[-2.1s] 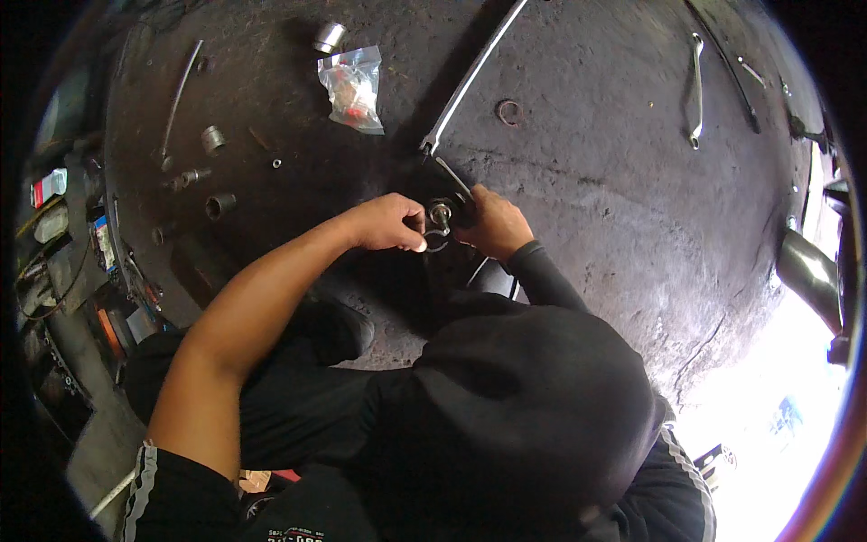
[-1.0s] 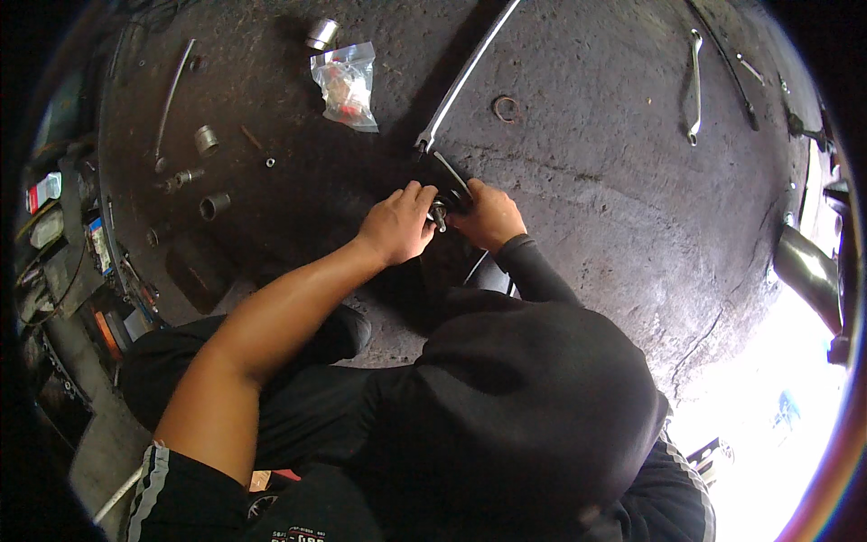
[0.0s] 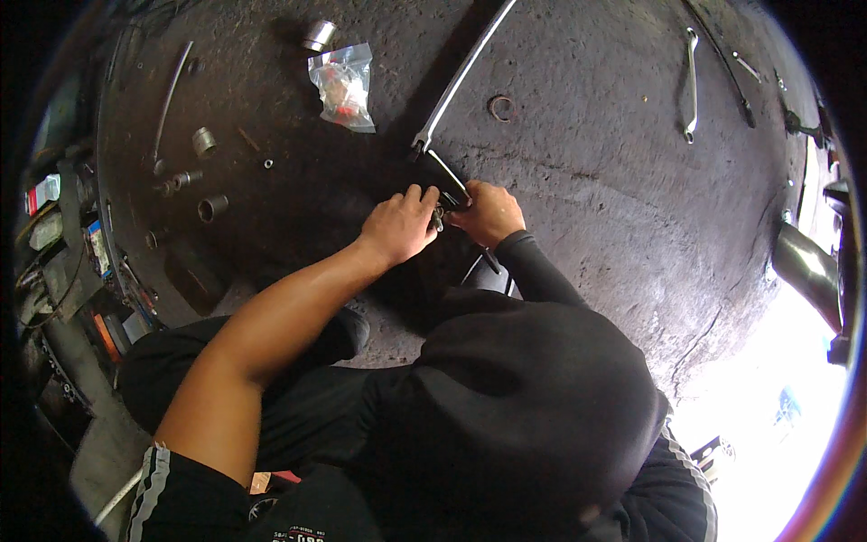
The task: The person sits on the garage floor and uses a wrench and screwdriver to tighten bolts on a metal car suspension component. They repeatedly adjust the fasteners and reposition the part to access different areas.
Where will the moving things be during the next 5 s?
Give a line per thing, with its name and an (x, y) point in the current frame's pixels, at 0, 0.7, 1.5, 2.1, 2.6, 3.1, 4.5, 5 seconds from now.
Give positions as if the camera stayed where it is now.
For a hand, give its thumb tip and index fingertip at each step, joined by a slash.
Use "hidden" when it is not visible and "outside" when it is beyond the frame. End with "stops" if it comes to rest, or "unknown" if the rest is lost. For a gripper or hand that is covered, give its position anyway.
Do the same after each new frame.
black-handled screwdriver: (480, 256) (473, 251) (461, 265) (461, 250) (459, 253) (466, 255) hidden hidden
left hand: (430, 229)/(429, 192) (437, 226)/(429, 196) (430, 232)/(425, 201) (434, 229)/(426, 193) (424, 224)/(426, 194) (430, 222)/(430, 198) (217, 333)/(224, 341) (183, 333)/(183, 340)
right hand: (451, 217)/(467, 203) (480, 276)/(475, 244) (463, 281)/(460, 257) (467, 280)/(467, 251) (461, 277)/(460, 251) (463, 274)/(463, 249) (419, 165)/(425, 149) (407, 164)/(423, 149)

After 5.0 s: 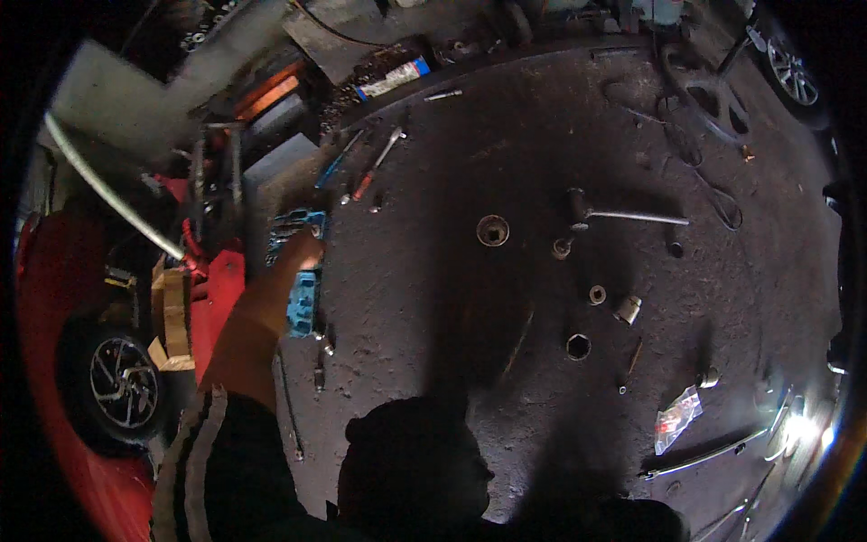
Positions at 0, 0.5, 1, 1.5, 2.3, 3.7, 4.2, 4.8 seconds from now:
black-handled screwdriver: hidden hidden hidden hidden outside (654, 489) (627, 491) (619, 492)
blue-handled screwdriver: (336, 163) (336, 163) hidden hidden (478, 107) outside (579, 537) (582, 533)
left hand: (325, 243)/(312, 241) (331, 182)/(322, 173) (335, 182)/(329, 169) (342, 184)/(337, 170) (455, 151)/(468, 123) (633, 501)/(639, 479) (602, 491)/(625, 485) (606, 486)/(623, 485)
right hand: (630, 464)/(635, 460) (617, 501)/(622, 501) outside outside outside outside outside/(578, 537) outside/(583, 534)

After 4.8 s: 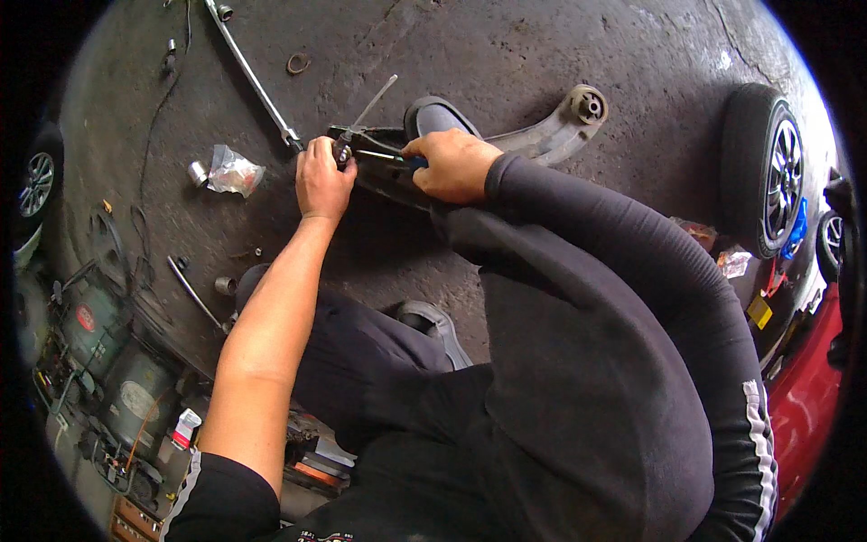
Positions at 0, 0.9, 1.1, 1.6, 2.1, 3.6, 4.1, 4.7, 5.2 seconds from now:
black-handled screwdriver: (351, 130) (309, 135) (309, 138) (307, 139) (317, 193) (370, 200) (375, 195) (381, 193) (385, 190)
left hand: (350, 159)/(332, 145) (338, 161)/(321, 163) (339, 158)/(322, 162) (341, 159)/(323, 165) (317, 202)/(315, 212) (380, 204)/(371, 204) (384, 198)/(377, 200) (385, 191)/(380, 194) (385, 185)/(396, 189)

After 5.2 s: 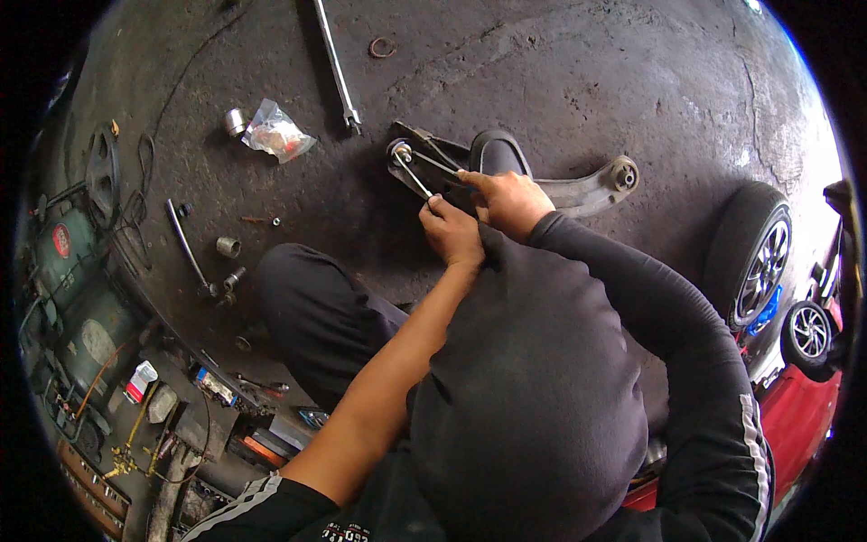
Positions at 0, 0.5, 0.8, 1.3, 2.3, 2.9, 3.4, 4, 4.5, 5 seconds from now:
black-handled screwdriver: (427, 196) (431, 192) (433, 191) (435, 189) (422, 204) (408, 203) (418, 205) (412, 202) (403, 199) (398, 194)
left hand: (431, 193)/(435, 198) (433, 184)/(453, 199) (434, 183)/(457, 195) (434, 181)/(459, 189) (428, 207)/(431, 221) (411, 206)/(419, 223) (420, 209)/(426, 226) (416, 205)/(415, 223) (403, 199)/(406, 221) (401, 195)/(401, 221)

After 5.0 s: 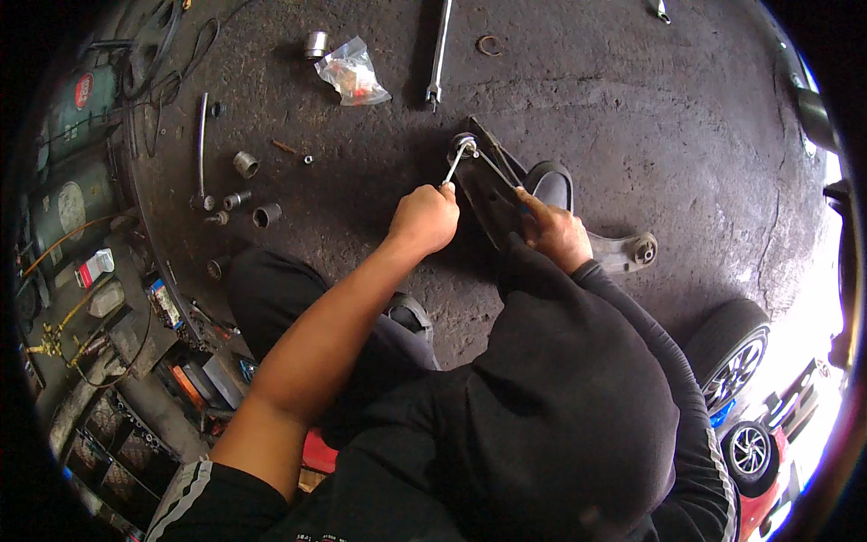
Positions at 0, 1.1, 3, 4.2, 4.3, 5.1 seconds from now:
black-handled screwdriver: (446, 183) (456, 193) (438, 192) (447, 190) (450, 195) (466, 202)
blue-handled screwdriver: (519, 191) (516, 193) (523, 176) stops
left hand: (450, 185)/(435, 210) (464, 197)/(449, 210) (441, 192)/(428, 219) (449, 191)/(441, 199) (452, 196)/(445, 207) (465, 200)/(471, 209)
right hand: (528, 223)/(520, 189) (527, 229)/(518, 192) (553, 201)/(527, 176) (542, 206)/(521, 171) (542, 210)/(522, 171) (553, 209)/(527, 175)

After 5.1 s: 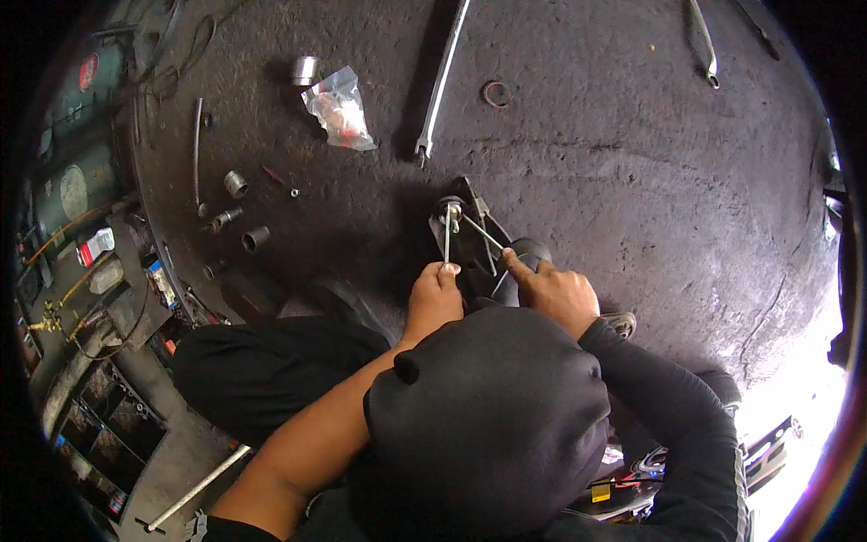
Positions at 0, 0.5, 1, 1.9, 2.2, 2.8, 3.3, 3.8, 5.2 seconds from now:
black-handled screwdriver: (446, 262) (442, 260) (436, 254) (413, 239) (426, 227) (429, 222) (430, 220) (427, 223) (480, 231)
left hand: (444, 262)/(451, 267) (439, 259)/(451, 268) (433, 254)/(438, 254) (410, 249)/(414, 230) (414, 241)/(422, 223) (415, 241)/(420, 224) (414, 239)/(420, 221) (412, 244)/(415, 226) (571, 250)/(557, 244)
right hand: (528, 293)/(510, 252) (527, 293)/(510, 253) (524, 294)/(510, 253) (518, 292)/(508, 255) (516, 288)/(507, 253) (512, 292)/(504, 250) (510, 292)/(503, 250) (507, 291)/(502, 250) (538, 313)/(549, 314)

